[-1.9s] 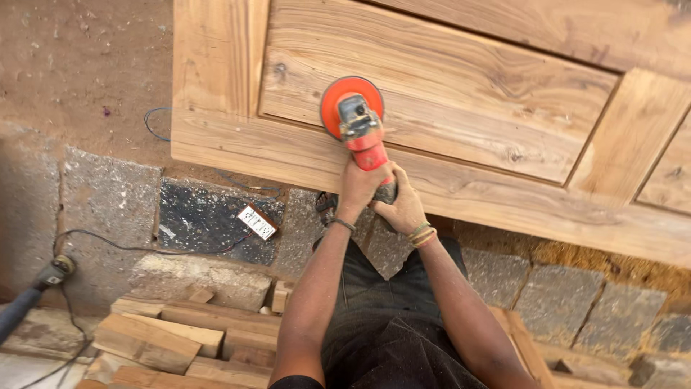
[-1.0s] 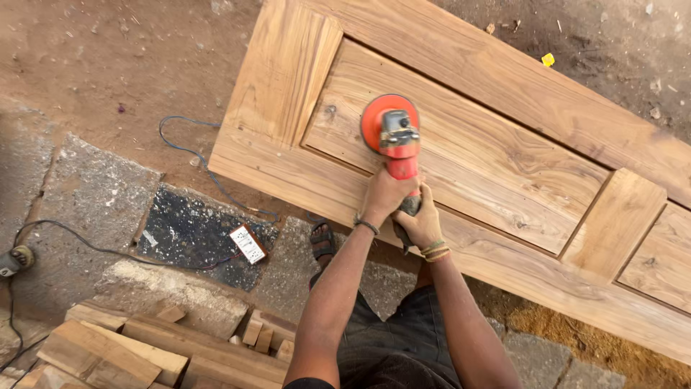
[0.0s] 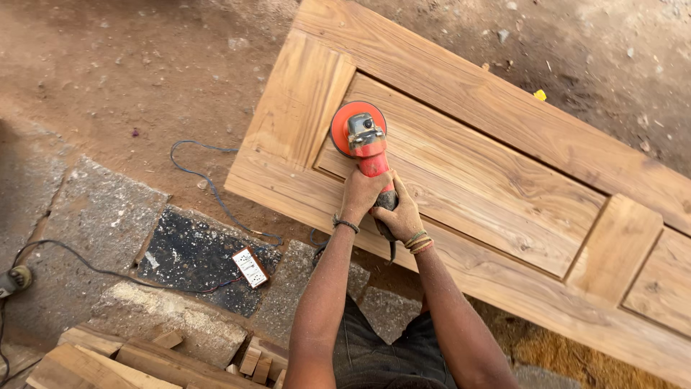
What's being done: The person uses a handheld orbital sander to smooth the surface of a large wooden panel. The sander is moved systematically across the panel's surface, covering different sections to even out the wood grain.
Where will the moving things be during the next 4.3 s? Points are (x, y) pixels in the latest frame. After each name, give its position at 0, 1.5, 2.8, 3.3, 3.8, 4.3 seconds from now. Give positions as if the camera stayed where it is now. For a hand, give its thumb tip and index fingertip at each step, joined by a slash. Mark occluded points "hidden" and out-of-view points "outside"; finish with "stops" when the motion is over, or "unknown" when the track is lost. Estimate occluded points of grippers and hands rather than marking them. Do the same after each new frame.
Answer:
red handheld disc sander: (367, 146) (512, 197) (562, 223) (579, 230) (576, 231) (533, 208)
left hand: (391, 172)/(373, 170) (533, 227)/(507, 216) (578, 254)/(555, 238) (594, 260)/(569, 239) (590, 263)/(559, 245) (554, 240)/(521, 223)
right hand: (372, 210)/(393, 168) (507, 254)/(524, 226) (549, 277)/(568, 255) (559, 276)/(578, 260) (561, 277)/(570, 261) (523, 259)/(534, 238)

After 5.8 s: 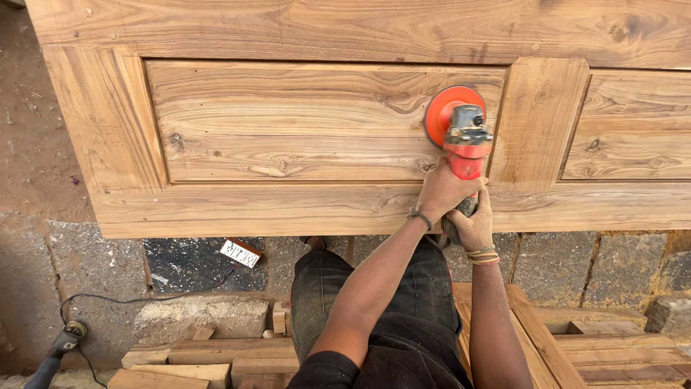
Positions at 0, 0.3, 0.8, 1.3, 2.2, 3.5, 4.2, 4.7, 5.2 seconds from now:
red handheld disc sander: (465, 144) (495, 141) (389, 131) (242, 123) (168, 118) (226, 107) (313, 106) (382, 99) (454, 107)
left hand: (484, 180)/(455, 167) (507, 183)/(477, 165) (409, 170)/(385, 156) (269, 155)/(264, 149) (200, 143)/(200, 139) (257, 135)/(253, 132) (343, 138)/(326, 134) (410, 136)/(387, 128) (480, 143)/(451, 133)
right hand: (448, 209)/(466, 187) (468, 204)/(482, 185) (381, 200)/(396, 177) (262, 195)/(279, 162) (199, 190)/(217, 152) (256, 182)/(275, 142) (326, 183)/(348, 147) (382, 178)/(408, 144) (445, 183)/(467, 155)

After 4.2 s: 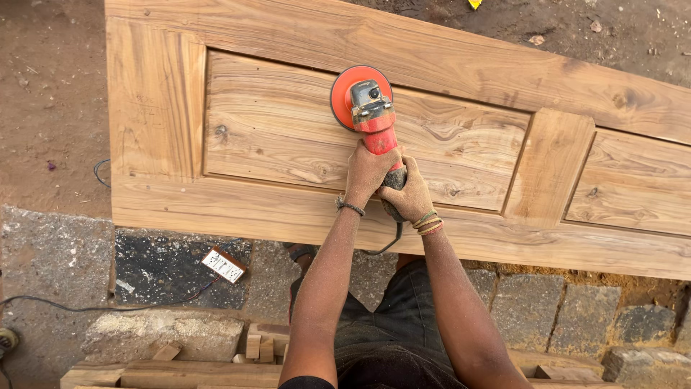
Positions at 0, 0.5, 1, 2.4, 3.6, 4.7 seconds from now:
red handheld disc sander: (374, 119) (433, 121) (490, 135) (358, 128) (391, 136) (512, 168)
left hand: (403, 150)/(378, 145) (458, 155)/(432, 147) (514, 168)/(484, 158) (379, 161)/(362, 150) (418, 167)/(395, 159) (529, 202)/(494, 188)
right hand: (377, 190)/(395, 159) (428, 190)/(449, 162) (479, 200)/(496, 178) (360, 197)/(377, 171) (395, 203)/(413, 172) (493, 224)/(506, 210)

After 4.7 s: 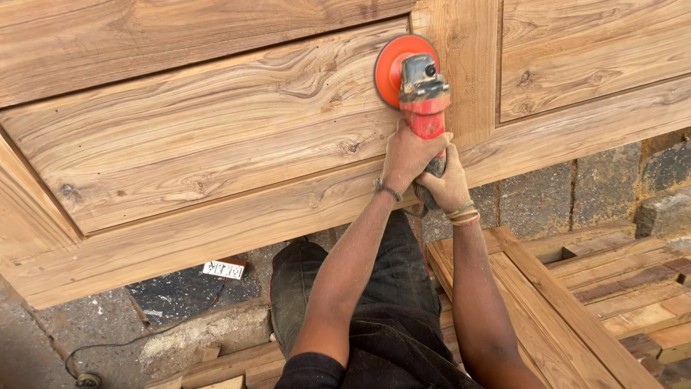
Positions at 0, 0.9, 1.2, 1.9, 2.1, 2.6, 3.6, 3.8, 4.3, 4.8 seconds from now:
red handheld disc sander: (422, 99) (390, 157) (268, 173) (326, 149) (375, 140) (429, 139) (402, 159) (408, 164) (315, 180) (403, 121)
left hand: (449, 136)/(414, 128) (409, 196)/(392, 182) (305, 200)/(295, 190) (362, 173)/(345, 166) (406, 168)/(383, 160) (450, 176)/(420, 162) (423, 193)/(400, 176) (427, 200)/(398, 183) (347, 208)/(330, 197) (424, 160)/(403, 143)
right hand: (417, 173)/(433, 149) (384, 227)/(399, 201) (299, 240)/(311, 200) (347, 216)/(364, 175) (385, 206)/(403, 174) (415, 203)/(433, 181) (393, 222)/(414, 199) (392, 225)/(412, 203) (331, 245)/(347, 209) (391, 189)/(408, 170)

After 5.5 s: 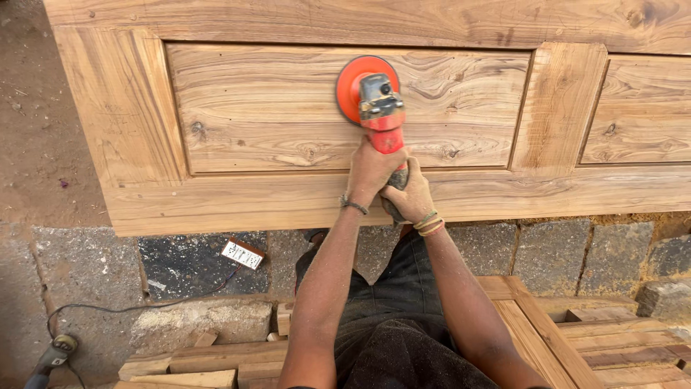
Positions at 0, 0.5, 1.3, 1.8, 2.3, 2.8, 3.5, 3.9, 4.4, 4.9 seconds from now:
red handheld disc sander: (380, 116) (229, 127) (383, 124) (435, 128) (504, 140) (410, 114) (209, 159) (326, 187) (465, 220) (424, 235)
left hand: (409, 148)/(383, 137) (268, 147)/(260, 140) (417, 153)/(394, 144) (466, 161)/(440, 151) (520, 181)/(501, 170) (425, 158)/(411, 145) (252, 175)/(250, 174) (360, 207)/(344, 196) (480, 258)/(457, 237) (438, 286)/(424, 256)
right hand: (381, 186)/(398, 165) (270, 193)/(283, 151) (400, 193)/(414, 159) (438, 193)/(456, 165) (479, 201)/(497, 181) (399, 184)/(415, 162) (254, 219)/(262, 177) (355, 247)/(363, 207) (440, 275)/(464, 254) (398, 292)/(429, 261)

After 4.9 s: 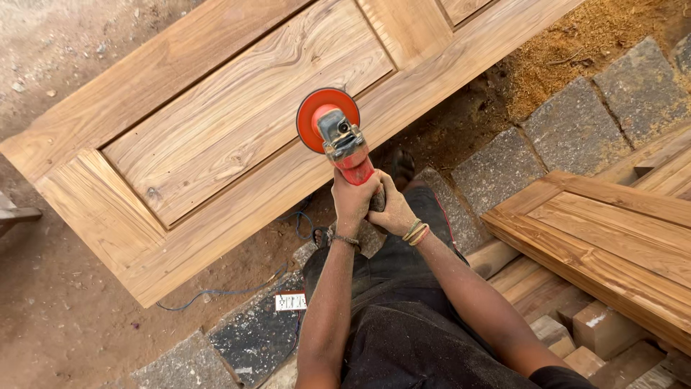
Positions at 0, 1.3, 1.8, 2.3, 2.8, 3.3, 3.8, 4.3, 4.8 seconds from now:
red handheld disc sander: (344, 148) (563, 7) outside outside outside outside outside outside outside
left hand: (377, 173)/(357, 164) (608, 42)/(562, 41) (530, 22)/(497, 22) (452, 6)/(426, 17) outside outside outside outside outside
right hand: (366, 209)/(373, 169) (570, 93)/(578, 39) (496, 66)/(500, 38) (439, 54)/(439, 19) (479, 16)/outside outside outside outside outside

